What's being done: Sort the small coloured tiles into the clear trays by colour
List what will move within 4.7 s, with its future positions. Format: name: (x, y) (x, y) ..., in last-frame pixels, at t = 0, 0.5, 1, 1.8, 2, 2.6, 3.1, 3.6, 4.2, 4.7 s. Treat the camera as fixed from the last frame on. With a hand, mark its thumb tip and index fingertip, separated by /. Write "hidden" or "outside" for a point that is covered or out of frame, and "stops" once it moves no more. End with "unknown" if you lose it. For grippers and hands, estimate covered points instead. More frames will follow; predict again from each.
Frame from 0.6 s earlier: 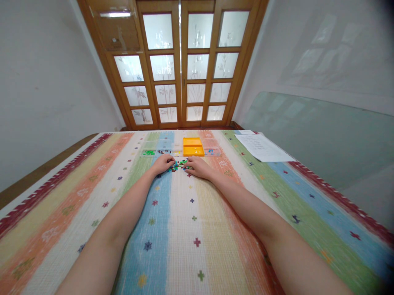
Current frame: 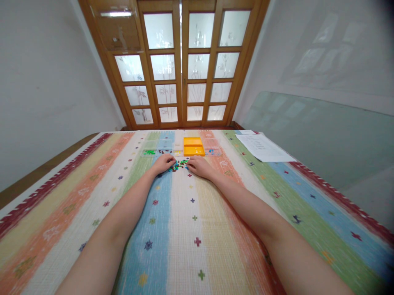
small pink tile: hidden hidden (188, 166) (216, 144) (217, 145) (217, 147) (216, 146) hidden hidden hidden
left hand: (175, 162)/(175, 163) (175, 162)/(175, 163) (175, 162)/(175, 163) (174, 161)/(175, 163) (174, 161)/(175, 163) (174, 161)/(175, 163) (174, 161)/(175, 163) (181, 165)/(185, 164) (179, 165)/(185, 166) (178, 160)/(183, 157)
right hand: (188, 167)/(188, 168) (189, 168)/(186, 168) (188, 168)/(188, 168) (217, 146)/(215, 145) (219, 147)/(216, 145) (220, 150)/(217, 147) (219, 149)/(216, 146) (207, 153)/(203, 151) (204, 155)/(200, 154) (204, 155)/(200, 154)

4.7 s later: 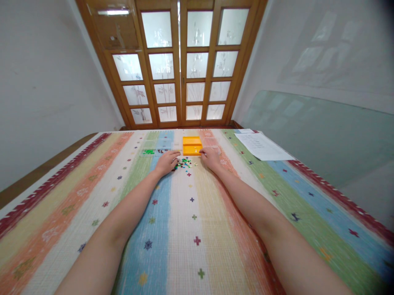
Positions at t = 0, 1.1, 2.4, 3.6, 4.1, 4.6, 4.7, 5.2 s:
small green tile: hidden hidden hidden (173, 162) (151, 146) hidden hidden hidden
left hand: (178, 159)/(182, 156) (153, 150)/(152, 143) (160, 152)/(162, 148) (174, 163)/(175, 163) (153, 148)/(154, 147) (156, 150)/(157, 147) (163, 152)/(165, 152) (173, 161)/(175, 161)

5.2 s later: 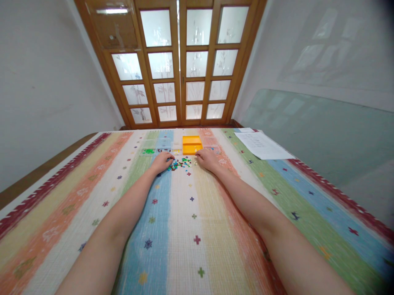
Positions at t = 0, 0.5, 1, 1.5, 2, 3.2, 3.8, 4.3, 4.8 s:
small blue tile: hidden hidden hidden hidden (188, 161) (209, 147) hidden hidden hidden
left hand: (173, 161)/(175, 161) (173, 161)/(174, 161) (174, 160)/(174, 162) (177, 158)/(176, 160) (185, 159)/(185, 161) (186, 170)/(188, 171) (183, 162)/(185, 162) (183, 162)/(184, 162) (180, 160)/(181, 161)
right hand: (198, 156)/(196, 157) (195, 159)/(193, 159) (194, 159)/(193, 160) (193, 160)/(193, 160) (188, 162)/(188, 161) (209, 149)/(209, 150) (189, 161)/(188, 161) (188, 162)/(187, 163) (185, 166)/(185, 165)

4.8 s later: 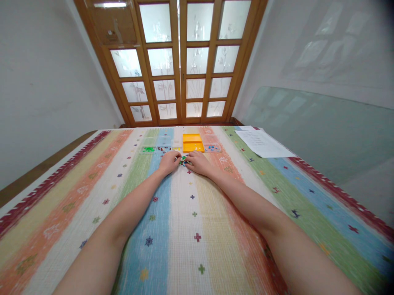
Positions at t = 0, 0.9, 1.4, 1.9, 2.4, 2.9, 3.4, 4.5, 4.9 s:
small coloured tile: (186, 161) (190, 156) (213, 144) hidden hidden hidden hidden hidden hidden
small dark tile: hidden hidden hidden hidden hidden (182, 161) (181, 157) (161, 146) hidden
left hand: (180, 158)/(181, 159) (180, 159)/(182, 160) (180, 159)/(181, 160) (182, 162)/(183, 163) (182, 162)/(182, 163) (182, 163)/(183, 164) (181, 160)/(183, 161) (161, 150)/(162, 145) (168, 153)/(171, 152)
right hand: (186, 164)/(186, 163) (190, 157)/(189, 157) (214, 145)/(212, 144) (202, 149)/(201, 150) (202, 150)/(200, 151) (201, 150)/(200, 152) (201, 150)/(200, 152) (200, 152)/(199, 155) (200, 153)/(199, 155)

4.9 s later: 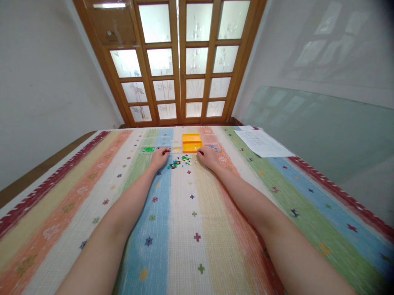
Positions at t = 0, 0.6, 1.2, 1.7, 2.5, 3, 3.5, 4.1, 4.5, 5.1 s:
left hand: (168, 153)/(171, 152) (178, 160)/(182, 160) (179, 161)/(183, 161) (179, 161)/(182, 161) (169, 152)/(173, 150) (168, 152)/(171, 149) (172, 157)/(176, 156) (175, 159)/(178, 159) (179, 161)/(181, 162) (181, 162)/(182, 163)

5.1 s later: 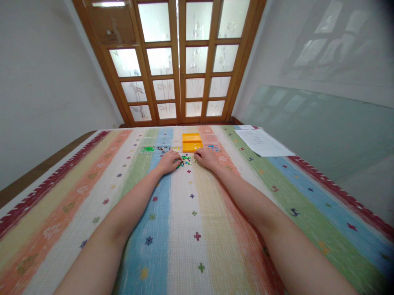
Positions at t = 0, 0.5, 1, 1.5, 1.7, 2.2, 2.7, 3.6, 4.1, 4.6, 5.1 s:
small green tiles: hidden hidden hidden hidden (179, 160) (179, 159) (173, 153) (149, 148) hidden hidden hidden
left hand: (181, 161)/(182, 163) (180, 161)/(182, 162) (181, 161)/(185, 159) (180, 159)/(184, 160) (179, 160)/(182, 160) (179, 161)/(181, 161) (173, 154)/(174, 155) (147, 146)/(148, 145) (150, 149)/(150, 143) (166, 151)/(169, 147) (173, 155)/(176, 152)

